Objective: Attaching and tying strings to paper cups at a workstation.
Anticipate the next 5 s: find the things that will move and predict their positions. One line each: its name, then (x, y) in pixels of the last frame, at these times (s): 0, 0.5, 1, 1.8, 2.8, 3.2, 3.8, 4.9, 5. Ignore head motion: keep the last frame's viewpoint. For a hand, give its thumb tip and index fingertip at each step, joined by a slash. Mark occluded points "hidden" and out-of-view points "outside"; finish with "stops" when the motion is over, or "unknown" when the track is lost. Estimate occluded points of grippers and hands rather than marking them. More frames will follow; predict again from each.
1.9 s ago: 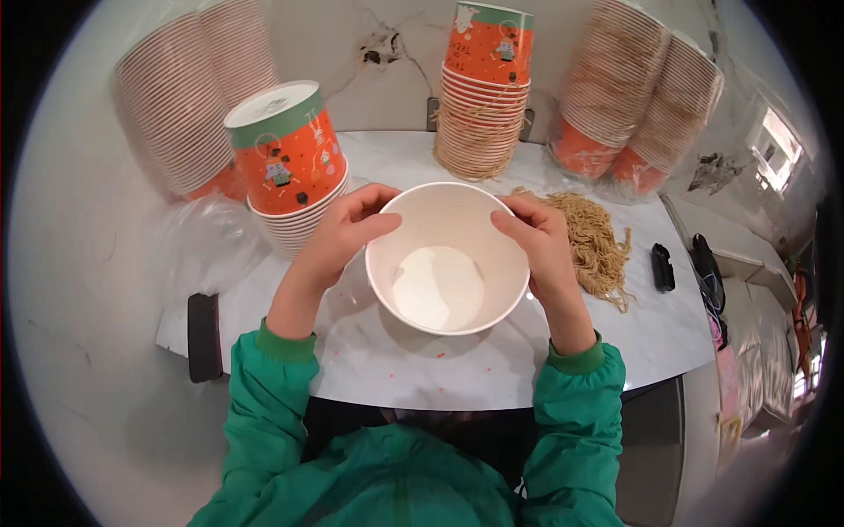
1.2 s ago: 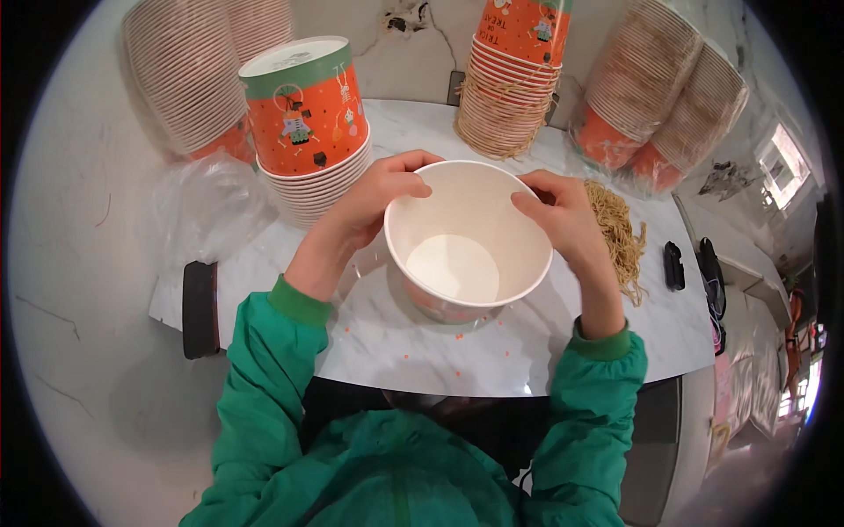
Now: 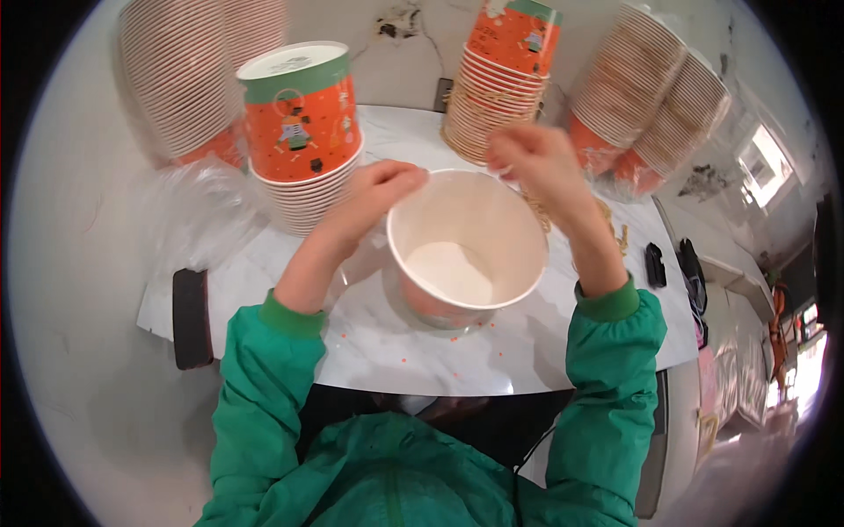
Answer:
orange paper bucket with white interior: (463, 250) (460, 225) (450, 201) (450, 203) (450, 203) (450, 203) (450, 203) (432, 196) (434, 196)
single piece of twine: hidden hidden hidden (473, 305) (523, 336) (476, 305) (544, 363) (532, 349) (533, 350)
left hand: (415, 176)/(415, 175) (454, 295)/(472, 280) (439, 249)/(461, 233) (464, 310)/(483, 287) (476, 338)/(474, 337) (459, 305)/(459, 306) (440, 275)/(440, 271) (445, 251)/(450, 241) (447, 251)/(452, 242)
right hand: (498, 145)/(495, 149) (598, 228)/(598, 228) (563, 188)/(565, 181) (481, 310)/(483, 302) (528, 340)/(537, 312) (481, 310)/(484, 302) (467, 300)/(471, 294) (465, 255)/(473, 256) (465, 255)/(472, 255)

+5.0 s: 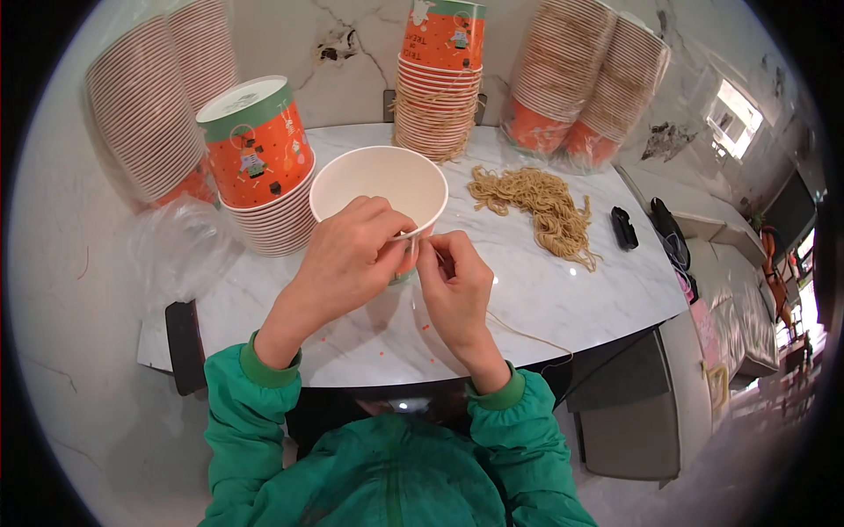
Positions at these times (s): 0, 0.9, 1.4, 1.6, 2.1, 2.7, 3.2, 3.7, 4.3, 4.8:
orange paper bucket with white interior: (382, 198) (374, 219) (370, 216) (367, 217) (360, 215) stops
single piece of twine: (504, 325) (508, 325) (519, 332) (525, 336) (429, 278) (399, 312) (402, 300) (401, 303) (407, 291) (405, 288)
left hand: (401, 244)/(404, 235) (406, 232)/(415, 233) (405, 232)/(402, 237) (403, 225)/(397, 230) (330, 240)/(328, 235) (378, 311)/(376, 306) (399, 284)/(393, 280) (390, 288)/(388, 288) (396, 287)/(393, 287) (400, 288)/(397, 284)
right hand: (422, 247)/(429, 246) (418, 244)/(426, 244) (419, 241)/(425, 239) (424, 240)/(423, 236) (410, 277)/(396, 274) (393, 306)/(387, 304) (406, 302)/(406, 298) (413, 308)/(410, 300) (414, 294)/(416, 282) (413, 295)/(413, 285)

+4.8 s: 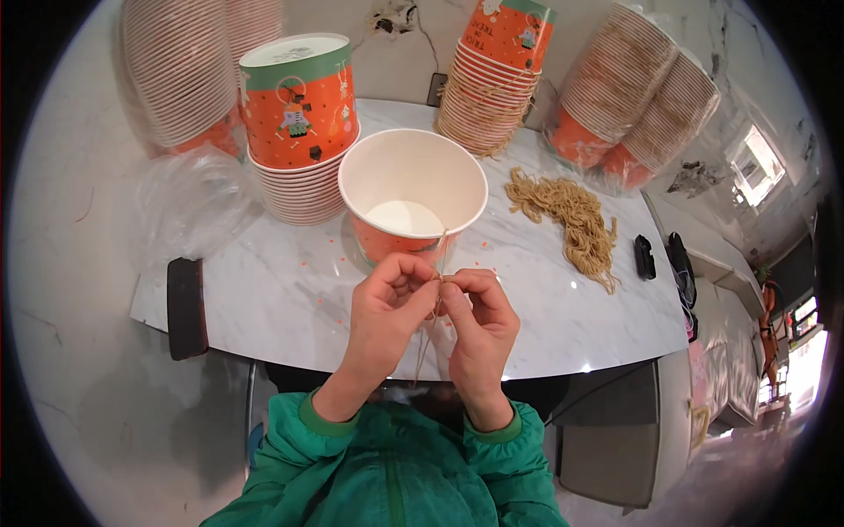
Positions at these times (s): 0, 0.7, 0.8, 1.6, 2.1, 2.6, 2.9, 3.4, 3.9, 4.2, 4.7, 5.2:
single piece of twine: (439, 283) (400, 272) (400, 269) (409, 270) (421, 285) (427, 289) (431, 293) (437, 302) (439, 303) (437, 301) (430, 299) (425, 284)
left hand: (434, 282)/(431, 278) (385, 268)/(389, 254) (386, 266)/(389, 254) (396, 278)/(401, 271) (412, 291)/(408, 268) (413, 294)/(418, 267) (414, 287)/(424, 271) (428, 287)/(430, 278) (438, 283)/(435, 283) (427, 274)/(426, 270) (418, 265)/(417, 264) (419, 268)/(414, 266)
right hand: (446, 291)/(448, 281) (409, 262)/(409, 251) (408, 263)/(409, 255) (421, 271)/(419, 263) (430, 297)/(433, 281) (433, 299)/(436, 286) (446, 295)/(439, 290) (451, 306)/(441, 303) (449, 312)/(441, 310) (446, 310)/(439, 311) (437, 316)/(434, 316) (436, 289)/(419, 290)

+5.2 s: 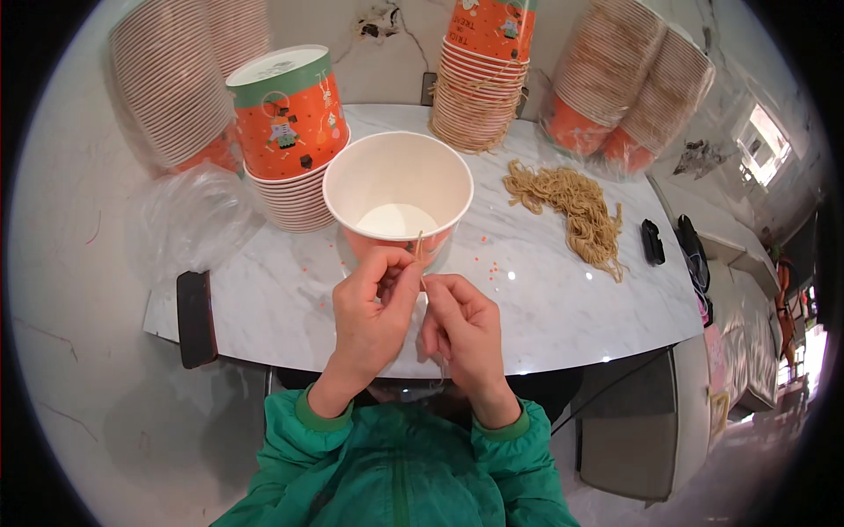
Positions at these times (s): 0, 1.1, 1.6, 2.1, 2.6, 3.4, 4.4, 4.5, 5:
orange paper bucket with white interior: (397, 199) (397, 199) (391, 188) (412, 248) (410, 211) stops
single piece of twine: (422, 282) (420, 309) (401, 388) (454, 240) (454, 207) (480, 201) (479, 207) (483, 206) (472, 197)
left hand: (415, 266)/(410, 264) (405, 324)/(431, 309) (392, 237)/(415, 214) (373, 228)/(369, 164) (398, 286)/(402, 257) (466, 344)/(470, 324) (403, 312)/(409, 300) (396, 301)/(400, 287) (389, 259)/(396, 244)
right hand: (433, 287)/(417, 288) (425, 374)/(416, 366) (397, 451)/(385, 440) (555, 280)/(552, 277) (522, 280)/(518, 284) (527, 270)/(516, 275) (432, 315)/(435, 300) (438, 308)/(443, 298) (438, 286)/(444, 283)

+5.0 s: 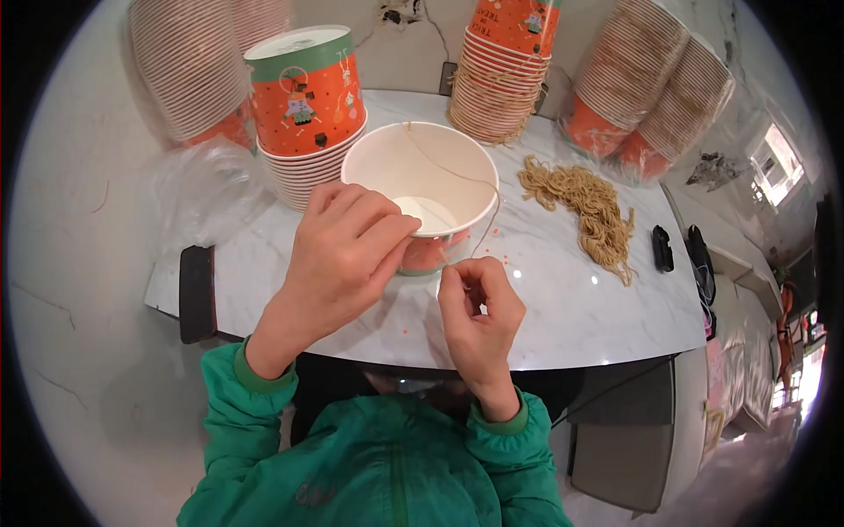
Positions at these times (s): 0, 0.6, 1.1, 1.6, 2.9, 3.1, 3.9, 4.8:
orange paper bucket with white interior: (421, 196) (415, 196) (421, 203) (406, 200) (387, 181) stops
single piece of twine: (488, 186) (481, 181) (482, 182) (471, 175) (445, 194) (448, 191) (444, 188) (456, 197)
left hand: (399, 242)/(408, 227) (399, 243)/(412, 230) (416, 211)/(438, 196) (429, 236)/(432, 237) (400, 268)/(404, 264) (402, 269)/(405, 257) (401, 233)/(408, 235) (392, 252)/(382, 256)
right hand: (447, 273)/(453, 271) (444, 262)/(450, 263) (439, 253)/(446, 258) (441, 250)/(447, 251) (408, 262)/(404, 250) (407, 259)/(403, 244) (416, 259)/(416, 248) (426, 267)/(429, 246)

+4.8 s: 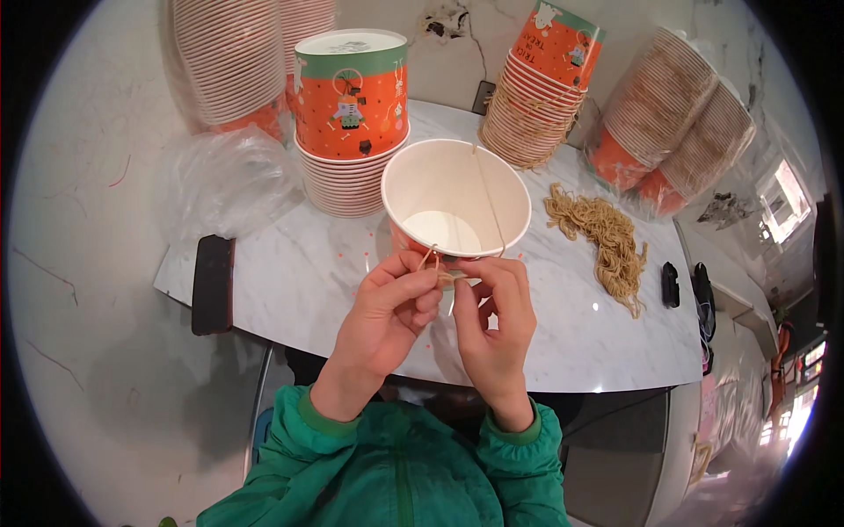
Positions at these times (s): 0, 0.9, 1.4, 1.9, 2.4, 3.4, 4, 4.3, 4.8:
single piece of twine: (496, 221) (485, 220) (441, 188) (434, 186) (447, 173) (440, 227) (446, 230) (449, 231) (458, 233)
left hand: (427, 268)/(417, 271) (419, 268)/(421, 265) (404, 265)/(399, 256) (388, 251)/(390, 238) (396, 253)/(394, 248) (414, 287)/(411, 248) (424, 288)/(437, 246) (432, 291)/(452, 283) (442, 300)/(457, 294)
right hand: (458, 285)/(464, 267) (435, 282)/(436, 270) (420, 260)/(412, 237) (417, 250)/(413, 239) (421, 252)/(417, 246) (449, 304)/(440, 275) (455, 292)/(463, 283) (461, 299)/(464, 294) (478, 305)/(461, 309)

